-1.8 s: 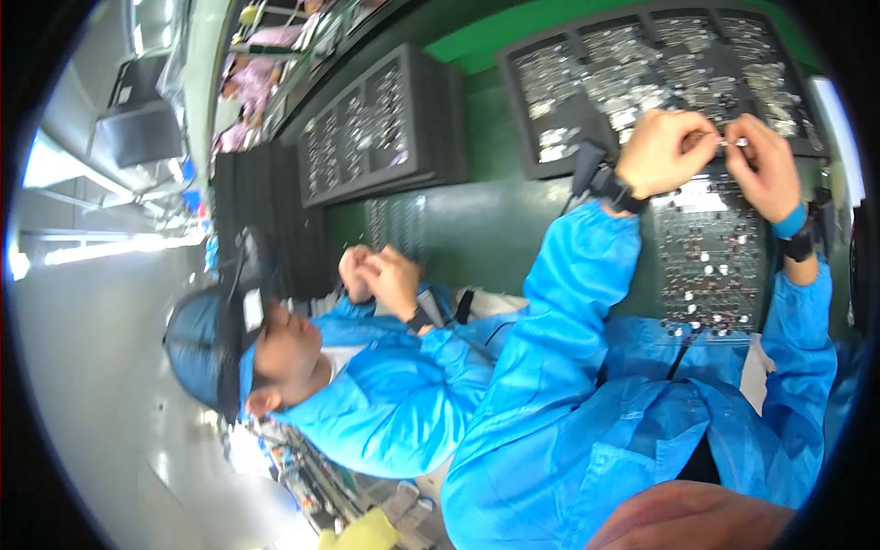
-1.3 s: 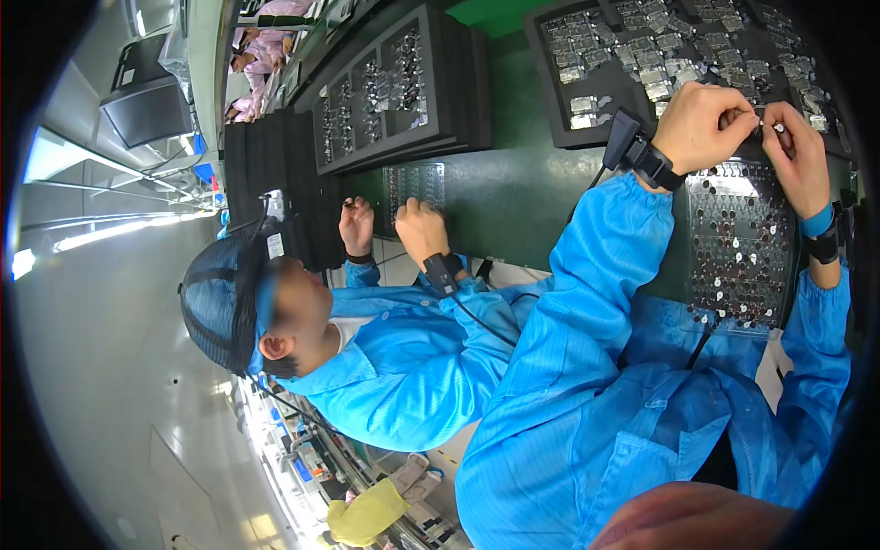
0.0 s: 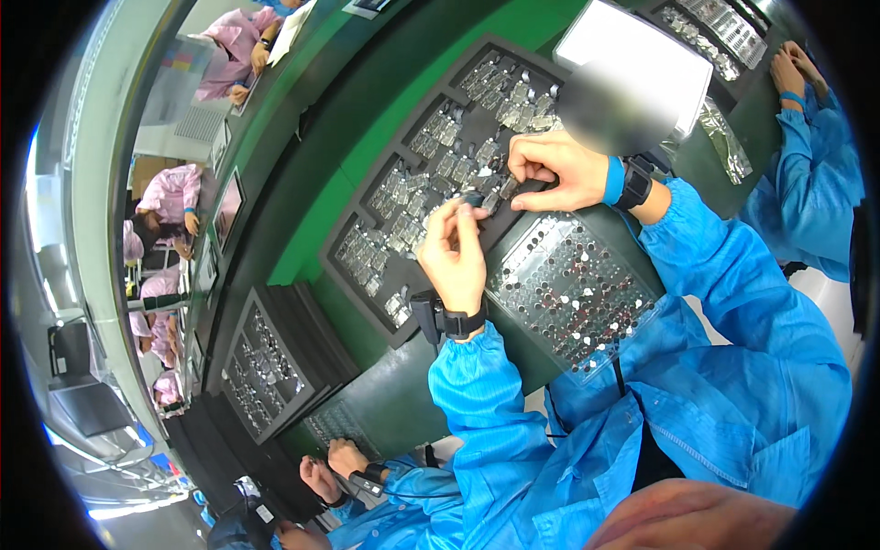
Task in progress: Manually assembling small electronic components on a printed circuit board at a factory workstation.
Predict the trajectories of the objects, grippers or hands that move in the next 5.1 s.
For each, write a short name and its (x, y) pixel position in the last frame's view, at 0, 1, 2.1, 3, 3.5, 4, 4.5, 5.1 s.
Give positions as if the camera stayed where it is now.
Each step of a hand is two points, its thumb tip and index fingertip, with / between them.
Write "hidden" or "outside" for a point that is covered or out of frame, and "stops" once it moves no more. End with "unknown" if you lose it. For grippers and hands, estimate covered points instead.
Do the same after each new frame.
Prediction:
small printed circuit board: (473, 202) (427, 139) hidden hidden hidden hidden hidden hidden
small printed circuit board: hidden hidden (442, 200) (481, 201) (483, 207) (481, 212) (481, 209) (474, 189)
left hand: (465, 208)/(462, 199) (448, 139)/(437, 133) (449, 190)/(432, 176) (490, 200)/(484, 187) (496, 199)/(492, 192) (494, 201)/(491, 200) (493, 200)/(491, 198) (479, 196)/(466, 176)
right hand: (520, 205)/(527, 181) (523, 239)/(540, 219) (525, 259)/(522, 246) (512, 185)/(503, 163) (511, 194)/(503, 169) (512, 209)/(498, 184) (510, 199)/(505, 190) (515, 194)/(512, 187)

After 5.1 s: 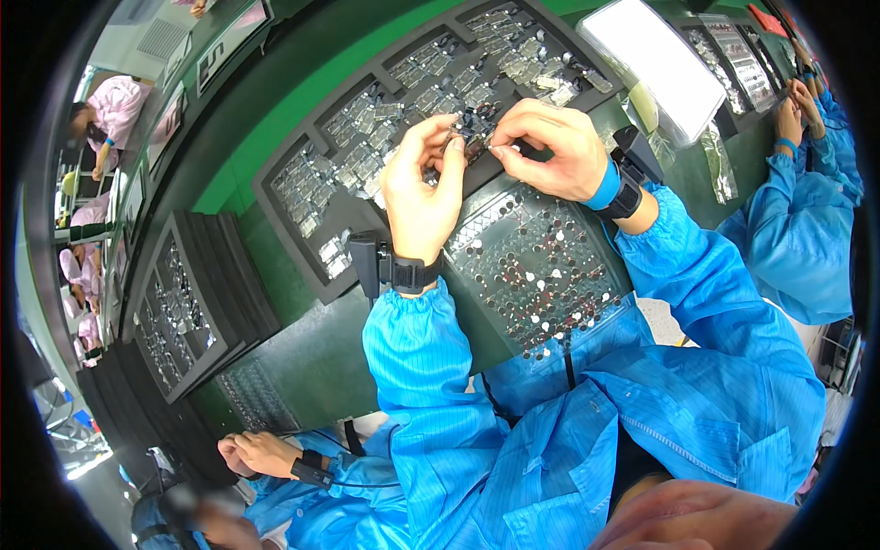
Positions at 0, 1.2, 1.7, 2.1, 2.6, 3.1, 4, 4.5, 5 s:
small printed circuit board: (454, 135) (461, 164) (467, 156) (471, 149) (472, 153) (475, 153) (468, 159) stops
left hand: (457, 144)/(449, 118) (481, 159)/(476, 154) (483, 157)/(477, 146) (476, 153)/(475, 137) (479, 158)/(479, 141) (479, 159)/(481, 143) (479, 160)/(476, 150) stops

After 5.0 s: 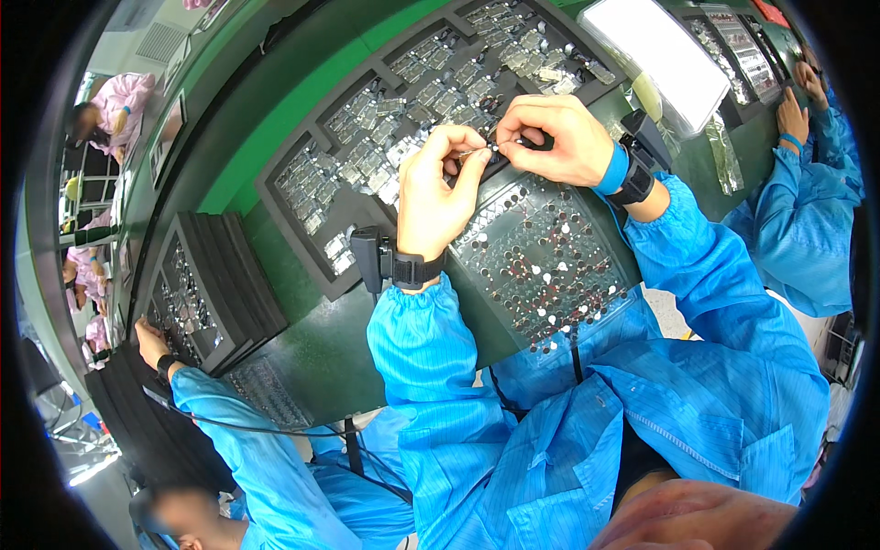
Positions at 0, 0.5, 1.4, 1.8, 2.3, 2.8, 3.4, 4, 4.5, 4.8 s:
small printed circuit board: (473, 153) (468, 151) (419, 123) (445, 77) (436, 78) hidden hidden hidden hidden hidden
small printed circuit board: hidden hidden hidden hidden hidden (428, 71) (399, 117) (410, 113) (426, 123) (465, 123)
tiny round wired component: hidden hidden hidden hidden hidden hidden hidden (465, 228) (488, 176) (499, 109)
left hand: (484, 154)/(477, 143) (480, 155)/(473, 149) (417, 130)/(408, 113) (436, 77)/(423, 72) (447, 69)/(442, 65) (438, 69)/(424, 64) (413, 105)/(397, 95) (419, 107)/(406, 100) (425, 118)/(434, 106) (460, 123)/(468, 112)
right hand: (513, 147)/(509, 139) (506, 147)/(503, 140) (504, 116)/(497, 112) (527, 77)/(521, 67) (528, 84)/(523, 74) (531, 87)/(524, 76) (502, 159)/(492, 152) (488, 242)/(478, 237) (495, 165)/(486, 165) (513, 113)/(505, 108)

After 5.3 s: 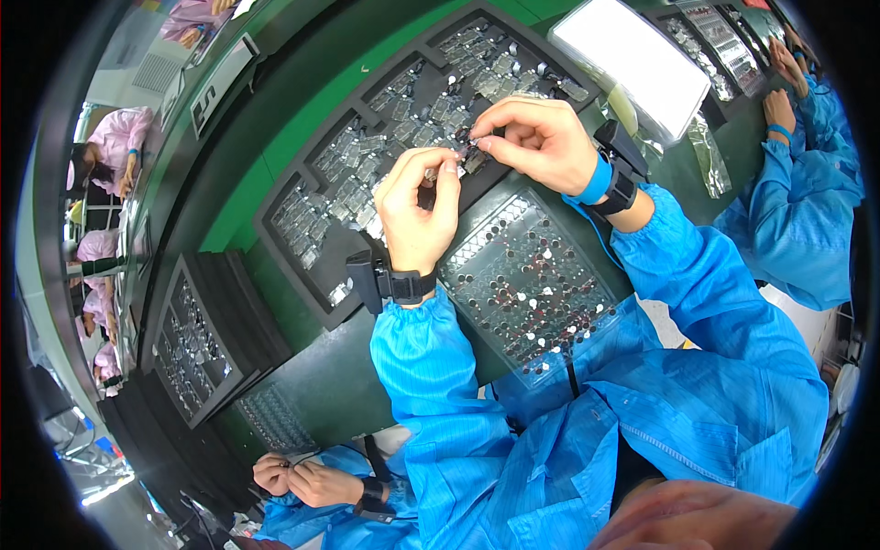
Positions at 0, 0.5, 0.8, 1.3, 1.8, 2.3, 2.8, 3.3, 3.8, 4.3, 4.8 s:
small printed circuit board: (440, 168) (440, 174) (447, 175) (455, 158) (459, 166) stops
tiny round wired component: (473, 142) (466, 160) (471, 163) (481, 150) (478, 155) stops
left hand: (448, 163)/(451, 157) (455, 165)/(452, 163) (461, 168)/(460, 160) (460, 165)/(451, 145) (472, 172)/(463, 149) (472, 173)/(464, 151) stops
right hand: (486, 144)/(479, 134) (481, 162)/(472, 149) (483, 165)/(476, 154) (492, 153)/(491, 142) stops

